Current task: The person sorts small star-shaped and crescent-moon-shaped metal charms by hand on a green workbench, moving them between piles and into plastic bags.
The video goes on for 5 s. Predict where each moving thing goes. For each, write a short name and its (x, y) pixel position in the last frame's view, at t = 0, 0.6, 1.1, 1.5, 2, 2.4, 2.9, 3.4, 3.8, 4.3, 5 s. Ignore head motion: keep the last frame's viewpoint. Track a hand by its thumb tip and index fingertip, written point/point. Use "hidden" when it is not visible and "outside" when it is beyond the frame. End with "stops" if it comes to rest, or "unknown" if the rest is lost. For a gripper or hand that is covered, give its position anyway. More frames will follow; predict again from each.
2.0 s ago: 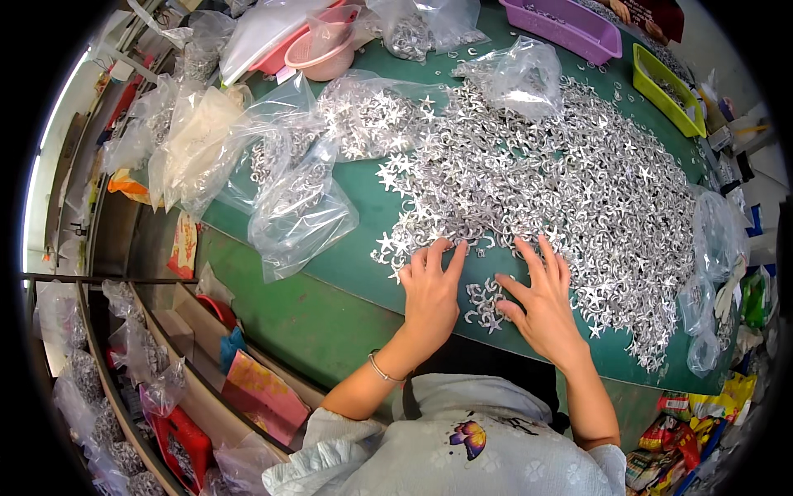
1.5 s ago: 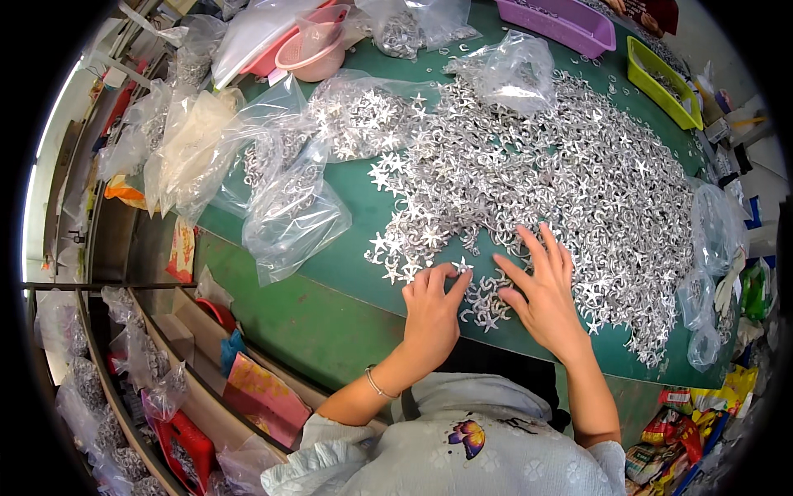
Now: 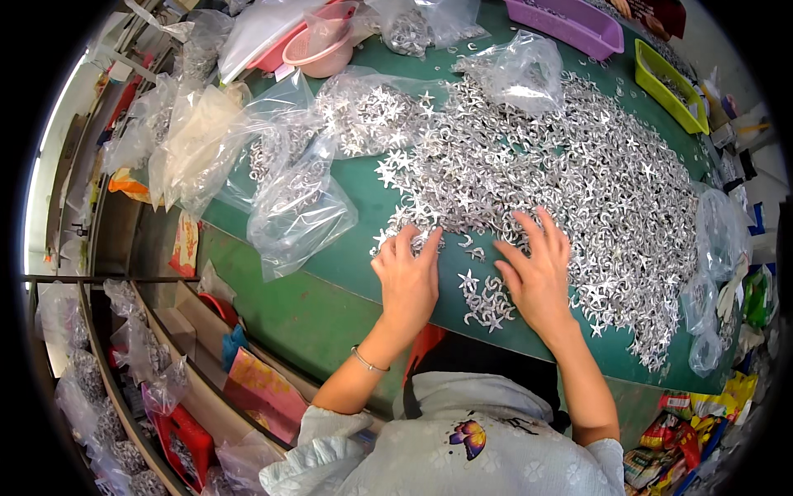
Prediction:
left hand: (429, 259)/(440, 231) (460, 271)/(473, 248) (466, 278)/(496, 249) (461, 280)/(490, 253) (451, 294)/(476, 262) (449, 303)/(473, 280) (460, 319)/(473, 307) (480, 342)/(495, 344) (473, 335)/(479, 339) (457, 293)/(468, 273) (463, 290)/(472, 272)
right hand: (498, 267)/(500, 251) (517, 261)/(513, 251) (529, 275)/(513, 256) (534, 277)/(509, 263) (532, 300)/(504, 282) (528, 300)/(512, 278) (524, 304)/(515, 286) (494, 336)/(496, 323) (534, 285)/(541, 281) (502, 315)/(502, 298) (512, 311)/(511, 301)

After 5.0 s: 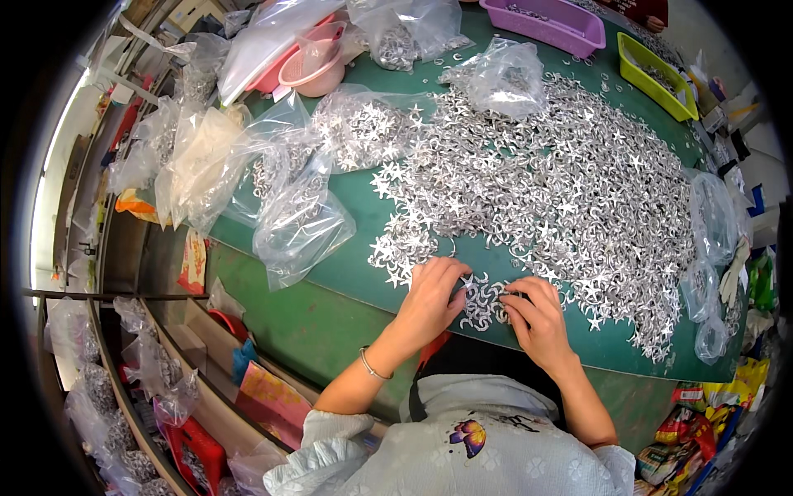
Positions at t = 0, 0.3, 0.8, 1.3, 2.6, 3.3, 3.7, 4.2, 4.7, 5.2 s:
handful of silver crescent charms: (483, 303) (483, 303) (483, 303) (477, 309) (249, 244) hidden hidden hidden hidden hidden
left hand: (460, 292)/(467, 274) (465, 286)/(472, 272) (454, 274)/(463, 267) (465, 350)/(487, 355) (237, 232)/(249, 211) (370, 272)/(368, 249) (421, 276)/(403, 241) (491, 289)/(504, 256) (441, 252)/(443, 226) (465, 304)/(476, 286)
right hand: (508, 310)/(506, 300) (509, 308)/(507, 299) (511, 307)/(509, 299) (484, 306)/(476, 277) (512, 328)/(511, 296) (502, 297)/(498, 269) (426, 289)/(411, 240) (528, 279)/(526, 272) (528, 278)/(521, 260) (511, 315)/(516, 306)

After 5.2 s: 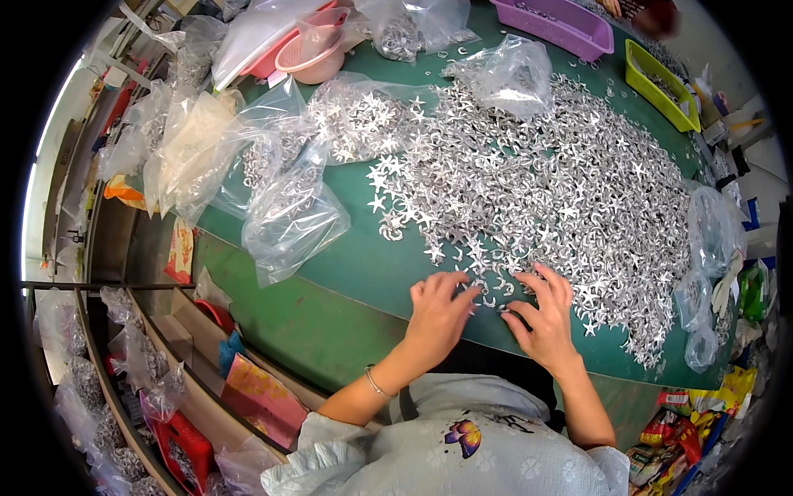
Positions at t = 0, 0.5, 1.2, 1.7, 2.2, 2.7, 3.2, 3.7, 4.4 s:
left hand: (461, 305)/(473, 288) (433, 283)/(441, 268) (463, 297)/(468, 287) (457, 310)/(474, 282) (470, 314)/(485, 294) (487, 320)/(491, 309) (473, 315)/(478, 301) (428, 283)/(422, 267) (408, 267)/(402, 254)
right hand: (507, 318)/(512, 309) (517, 319)/(518, 309) (496, 337)/(500, 299) (496, 334)/(501, 297) (506, 291)/(494, 270) (513, 317)/(504, 306) (502, 316)/(505, 308) (510, 297)/(514, 290) (475, 284)/(479, 276)

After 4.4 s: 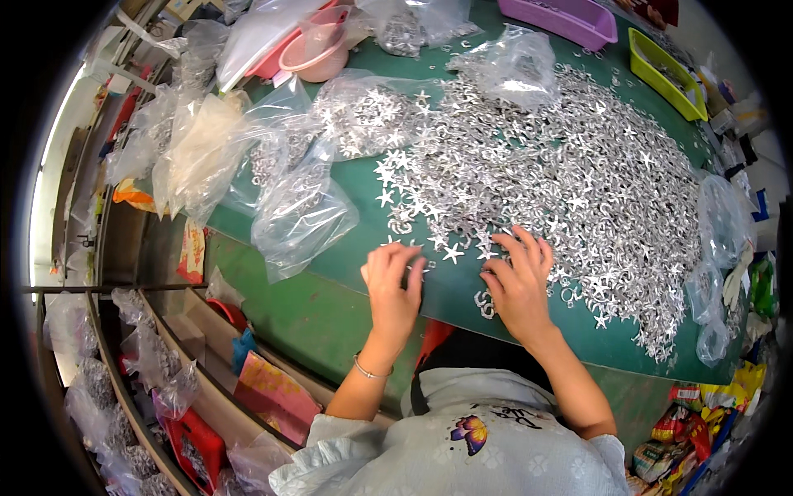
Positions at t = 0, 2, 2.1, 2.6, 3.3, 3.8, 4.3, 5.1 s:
clear plastic bag with a few charms: (302, 217) (302, 217) (302, 217) (302, 217) (272, 171) (311, 202) (319, 210) (319, 210)
left hand: (415, 261)/(409, 248) (451, 250)/(453, 247) (382, 243)/(382, 240) (350, 246)/(344, 233) (288, 163)/(285, 172) (334, 194)/(327, 182) (462, 310)/(478, 288) (475, 315)/(498, 297)
right hand: (483, 277)/(487, 268) (552, 296)/(560, 294) (548, 299)/(555, 296) (495, 311)/(502, 306) (485, 315)/(491, 311) (491, 314)/(500, 312) (513, 299)/(513, 293) (552, 326)/(561, 320)

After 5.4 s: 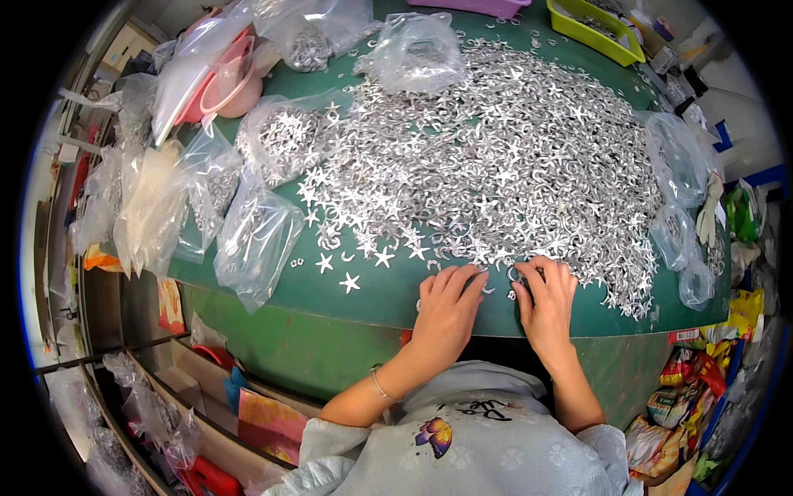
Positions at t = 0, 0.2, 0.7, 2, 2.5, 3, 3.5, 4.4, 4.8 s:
large pile of star and crescent charms: (486, 166) (486, 166) (501, 151) (512, 145) (502, 135) (511, 137) (514, 142) (492, 151) (492, 151)
left hand: (473, 300)/(486, 274) (493, 283)/(508, 251) (496, 253)/(521, 225) (536, 249)/(562, 201) (535, 228)/(559, 183) (516, 160)/(526, 138) (585, 301)/(621, 267) (497, 284)/(504, 255) (481, 290)/(501, 254)
right hand: (517, 285)/(521, 269) (528, 287)/(533, 271) (538, 253)/(539, 230) (554, 236)/(567, 190) (557, 207)/(573, 172) (591, 223)/(595, 185) (600, 291)/(625, 246) (627, 256)/(629, 230) (515, 309)/(516, 292)

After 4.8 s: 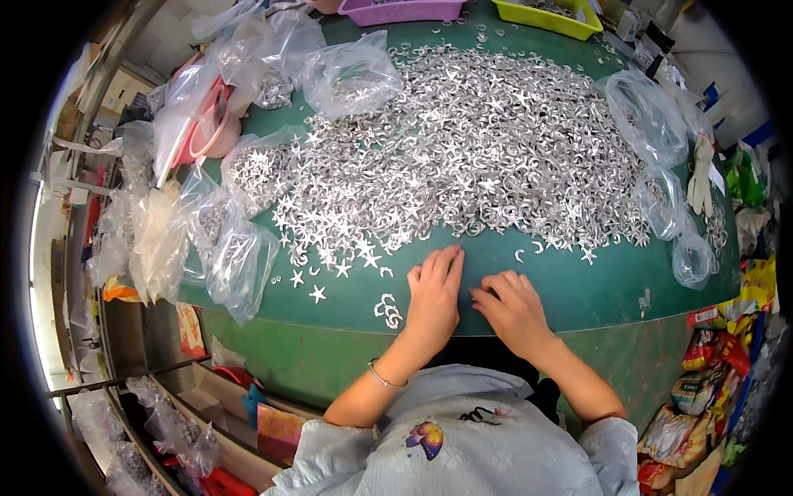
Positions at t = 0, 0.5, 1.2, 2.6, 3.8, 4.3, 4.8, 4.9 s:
small cluster of star charms: hidden hidden hidden hidden (447, 287) (457, 291) (461, 306) (461, 306)
left hand: (445, 291)/(459, 254) (473, 312)/(493, 279) (423, 239)/(436, 207) (346, 271)/(348, 253) (439, 313)/(436, 280) (453, 323)/(456, 295) (431, 286)/(440, 267) (415, 279)/(423, 264)
right hand: (480, 308)/(477, 290) (490, 262)/(485, 232) (461, 281)/(450, 248) (445, 288)/(443, 255) (469, 278)/(471, 247) (468, 311)/(461, 276) (463, 255)/(465, 223) (466, 275)/(464, 243)

